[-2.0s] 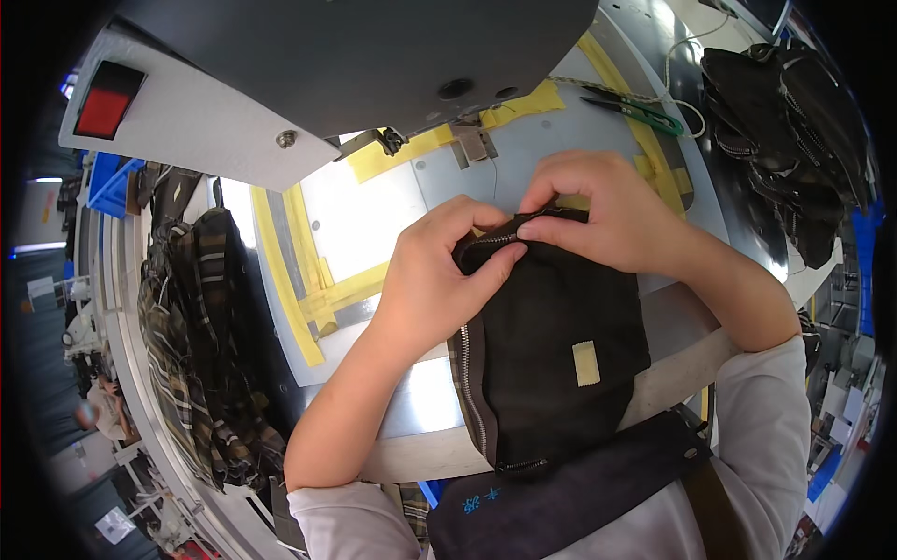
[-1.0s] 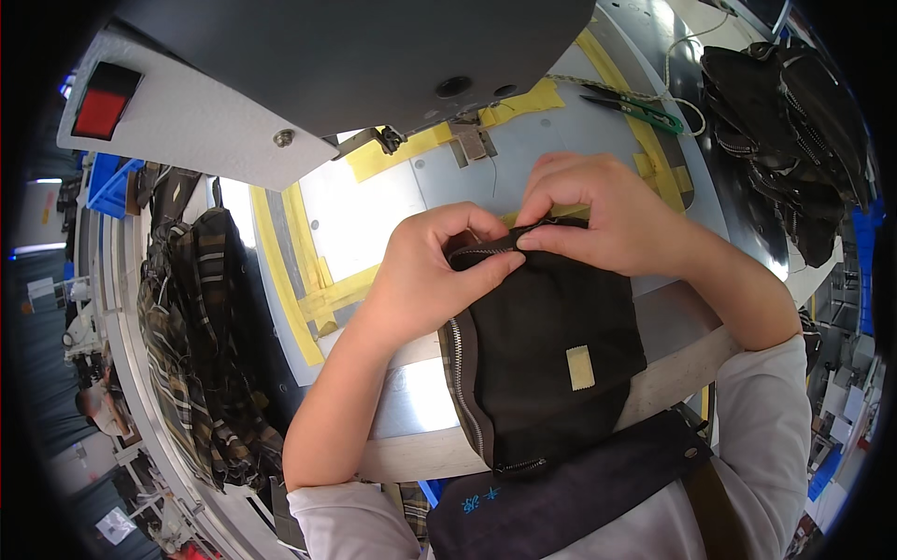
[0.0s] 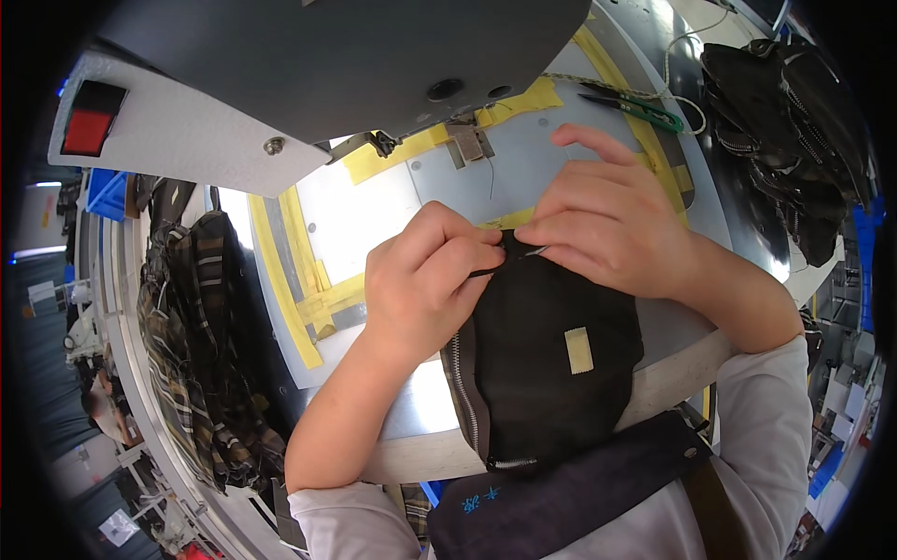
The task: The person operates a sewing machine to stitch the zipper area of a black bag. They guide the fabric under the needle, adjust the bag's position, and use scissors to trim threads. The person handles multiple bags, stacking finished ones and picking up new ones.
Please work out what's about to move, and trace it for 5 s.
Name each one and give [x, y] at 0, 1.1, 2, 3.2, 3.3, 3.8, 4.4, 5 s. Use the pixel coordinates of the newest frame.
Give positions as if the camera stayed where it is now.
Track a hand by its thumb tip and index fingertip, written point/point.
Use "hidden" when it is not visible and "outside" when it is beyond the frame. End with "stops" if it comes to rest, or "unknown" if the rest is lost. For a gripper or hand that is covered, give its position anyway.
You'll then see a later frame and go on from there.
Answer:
left hand: [484, 256]/[492, 249] [509, 255]/[489, 252] [498, 253]/[492, 238] [493, 257]/[489, 242] [491, 257]/[490, 240] [502, 259]/[496, 243] [488, 259]/[494, 239] [501, 256]/[489, 244]
right hand: [542, 250]/[538, 238] [526, 241]/[531, 221] [536, 242]/[543, 232] [532, 250]/[529, 228] [535, 253]/[531, 233] [535, 245]/[533, 225] [536, 248]/[529, 236] [526, 242]/[525, 220]

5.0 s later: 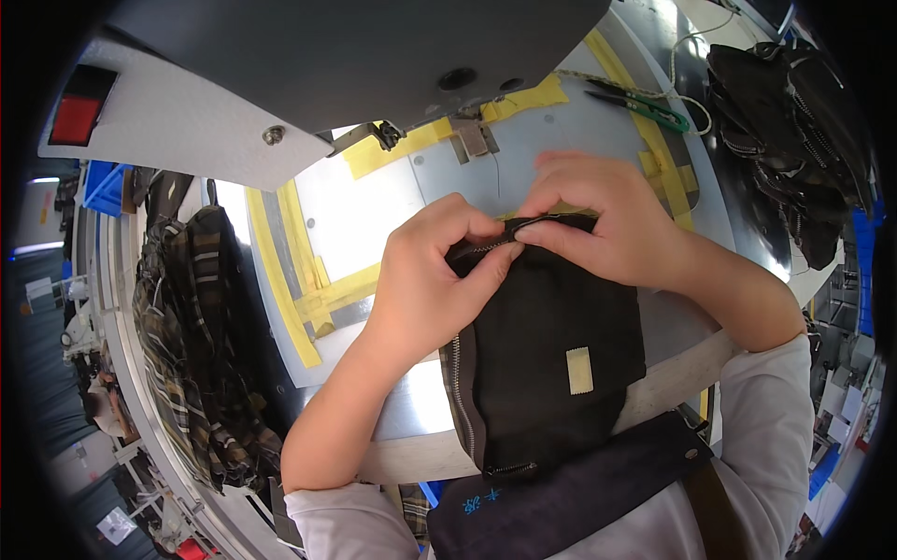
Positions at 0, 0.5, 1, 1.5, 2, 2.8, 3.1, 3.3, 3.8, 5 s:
black zippered bag: [541, 347] [539, 349] [538, 330] [541, 302] [541, 284] [541, 292] [541, 292] [542, 292] [547, 291] [550, 291]
left hand: [504, 254]/[493, 242] [503, 236]/[493, 245] [467, 200]/[460, 200] [456, 161]/[445, 160] [451, 142]/[440, 138] [444, 178]/[466, 160] [439, 192]/[468, 162] [448, 185]/[469, 160] [454, 185]/[473, 163] [472, 196]/[487, 155]
right hand: [531, 241]/[530, 218] [521, 235]/[529, 220] [501, 192]/[512, 187] [496, 149]/[513, 144] [500, 131]/[505, 127] [496, 129]/[500, 131] [493, 129]/[497, 129] [493, 126]/[495, 116] [488, 120]/[492, 109] [518, 147]/[511, 135]

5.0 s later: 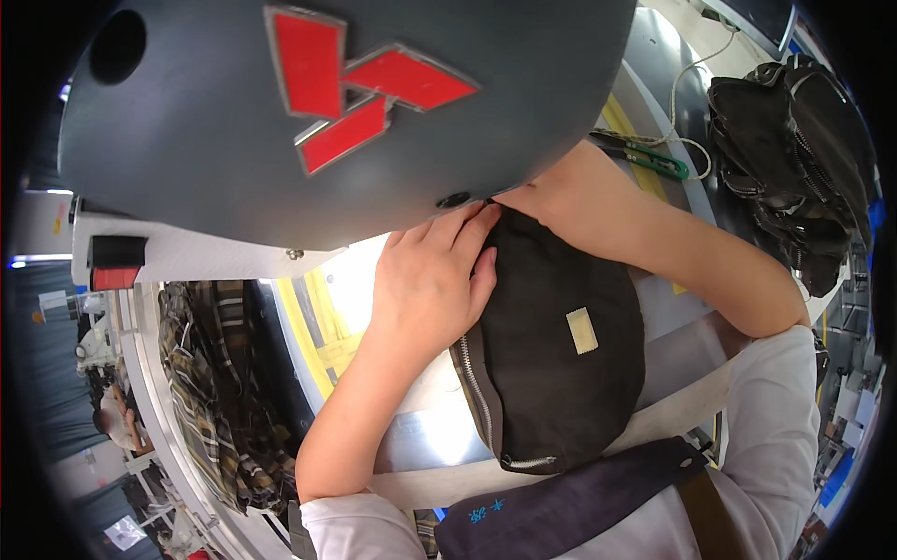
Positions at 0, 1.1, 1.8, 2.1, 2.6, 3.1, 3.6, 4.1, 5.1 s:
left hand: [480, 253]/[493, 214] [457, 253]/[481, 217] [452, 260]/[483, 221] [452, 255]/[478, 217] [452, 251]/[477, 219] [455, 253]/[477, 222] [451, 251]/[473, 218] [447, 241]/[468, 209] [453, 256]/[478, 219]
right hand: [522, 204]/[515, 193] [521, 218]/[518, 207] [521, 220]/[520, 209] [522, 223]/[519, 212] [526, 220]/[523, 211] [532, 220]/[525, 207] [528, 215]/[523, 203] [527, 202]/[519, 190] [531, 223]/[520, 201]

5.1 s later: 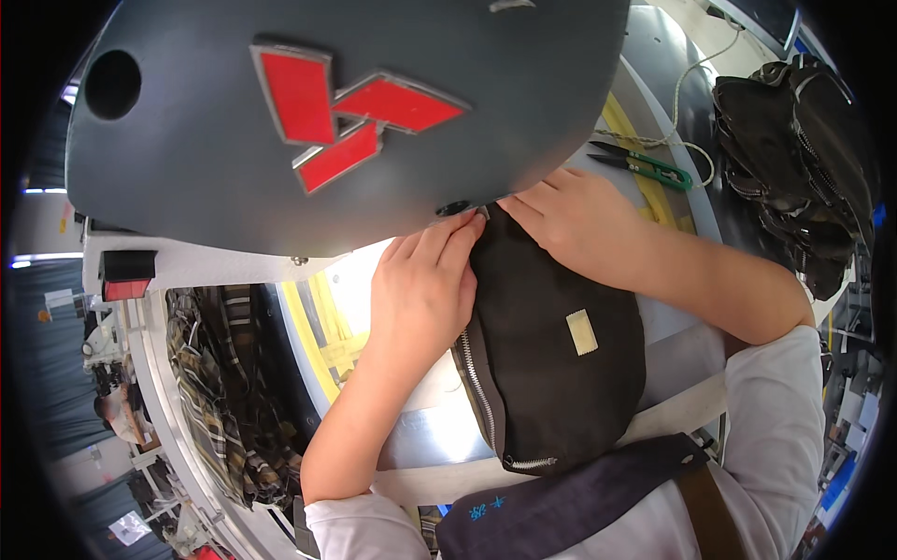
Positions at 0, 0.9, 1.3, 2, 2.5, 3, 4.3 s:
black zippered bag: [551, 343] [551, 346] [551, 344] [548, 346] [547, 346] [549, 345] [541, 400]
left hand: [454, 259]/[479, 223] [451, 271]/[488, 229] [452, 269]/[488, 229] [446, 264]/[467, 231] [445, 264]/[469, 226] [448, 260]/[468, 229] [484, 342]/[497, 310]
right hand: [533, 226]/[521, 204] [531, 226]/[522, 210] [533, 224]/[525, 210] [523, 224]/[518, 213] [524, 225]/[517, 212] [531, 224]/[521, 207] [559, 333]/[539, 312]

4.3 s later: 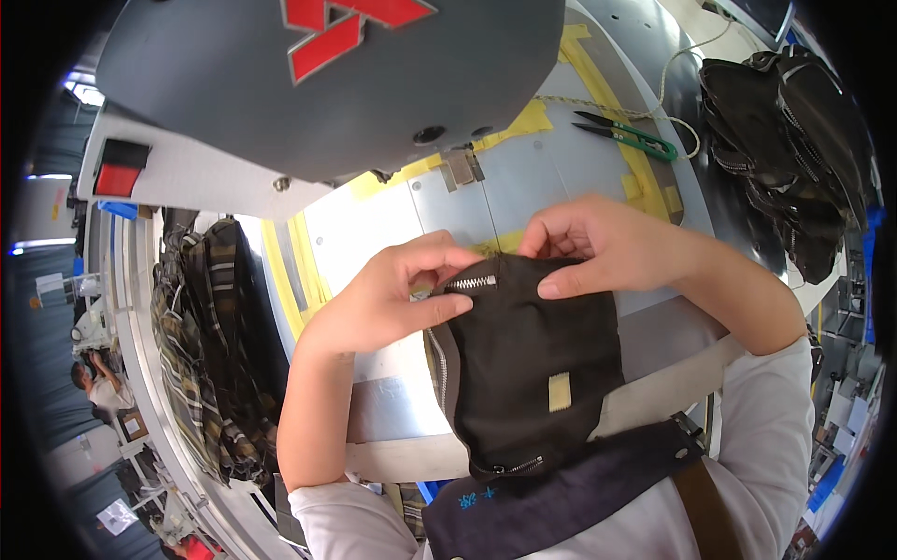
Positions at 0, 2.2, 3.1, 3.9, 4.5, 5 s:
green-handled thread snips: [631, 137] [540, 343] [524, 273] stops
left hand: [466, 302]/[481, 271] [499, 283]/[502, 283] [506, 290]/[502, 298] [507, 295]/[488, 311] [498, 292]/[493, 301] [499, 295]/[494, 300]
right hand: [543, 292]/[523, 272] [537, 320]/[527, 307] [540, 295]/[544, 267] [544, 298]/[559, 284] [542, 299]/[547, 270] [535, 292]/[560, 274]

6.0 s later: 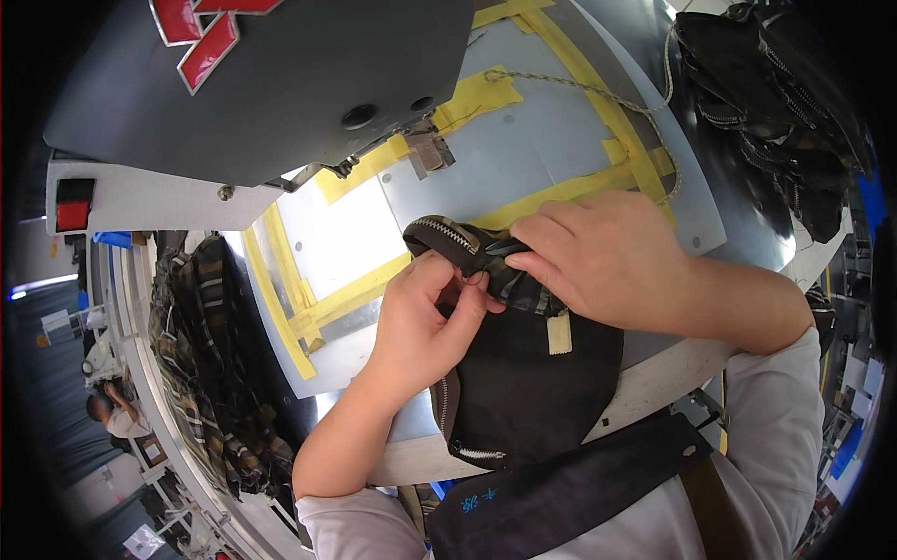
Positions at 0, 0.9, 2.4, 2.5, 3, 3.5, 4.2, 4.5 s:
green-handled thread snips: [510, 249] [511, 252] [510, 256] [512, 253] [512, 255] [500, 252] [542, 204] [504, 237]
left hand: [479, 282]/[482, 280] [476, 287]/[477, 282] [473, 293]/[479, 292] [477, 290]/[481, 287] [479, 291]/[481, 287] [462, 265]/[464, 269] [458, 251]/[460, 240] [457, 252]/[460, 244]
right hand: [521, 267]/[548, 243] [520, 270]/[543, 248] [520, 274]/[542, 252] [517, 273]/[539, 251] [518, 274]/[543, 253] [505, 292]/[502, 236] [513, 254]/[527, 197] [513, 255]/[531, 224]

